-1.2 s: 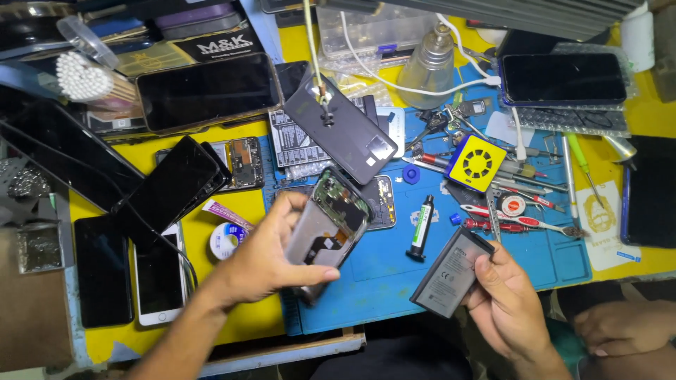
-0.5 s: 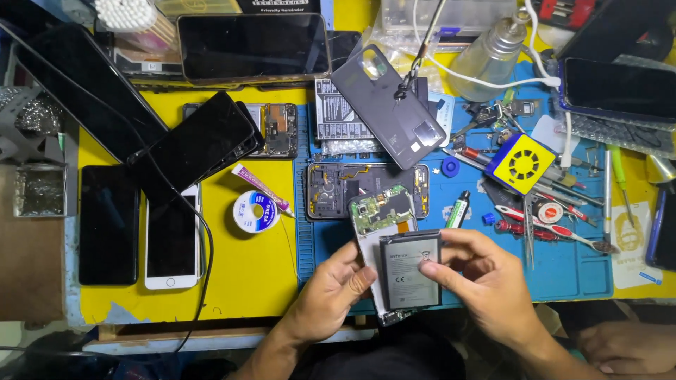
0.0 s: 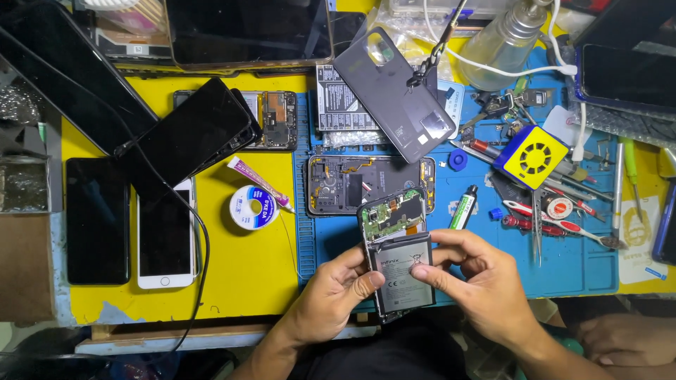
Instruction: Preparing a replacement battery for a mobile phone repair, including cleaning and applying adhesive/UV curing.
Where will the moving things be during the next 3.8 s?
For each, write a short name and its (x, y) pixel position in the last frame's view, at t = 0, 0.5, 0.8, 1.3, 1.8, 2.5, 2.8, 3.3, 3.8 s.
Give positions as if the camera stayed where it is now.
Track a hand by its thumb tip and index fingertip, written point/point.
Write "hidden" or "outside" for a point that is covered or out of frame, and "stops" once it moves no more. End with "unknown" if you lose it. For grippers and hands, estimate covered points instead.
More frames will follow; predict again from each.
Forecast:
opened phone with exposed green circuit board: (398, 253) (395, 250) (392, 243) (400, 259) (411, 278) (413, 283) (414, 284) (414, 285) (419, 285)
gray phone battery: (404, 273) (399, 266) (396, 260) (402, 277) (411, 298) (412, 304) (414, 307) (414, 308) (420, 306)
left hand: (382, 278)/(399, 248) (388, 272)/(395, 235) (387, 264)/(392, 229) (388, 267)/(402, 245) (387, 279)/(407, 275) (403, 286)/(413, 274) (404, 288)/(410, 281) (405, 295)/(408, 281) (409, 300)/(408, 281)
right hand: (418, 274)/(425, 236) (429, 260)/(439, 251) (426, 291)/(415, 256) (426, 275)/(420, 246) (436, 283)/(430, 268) (436, 295)/(434, 270) (432, 295)/(438, 271) (431, 291)/(436, 271) (431, 291)/(435, 279)

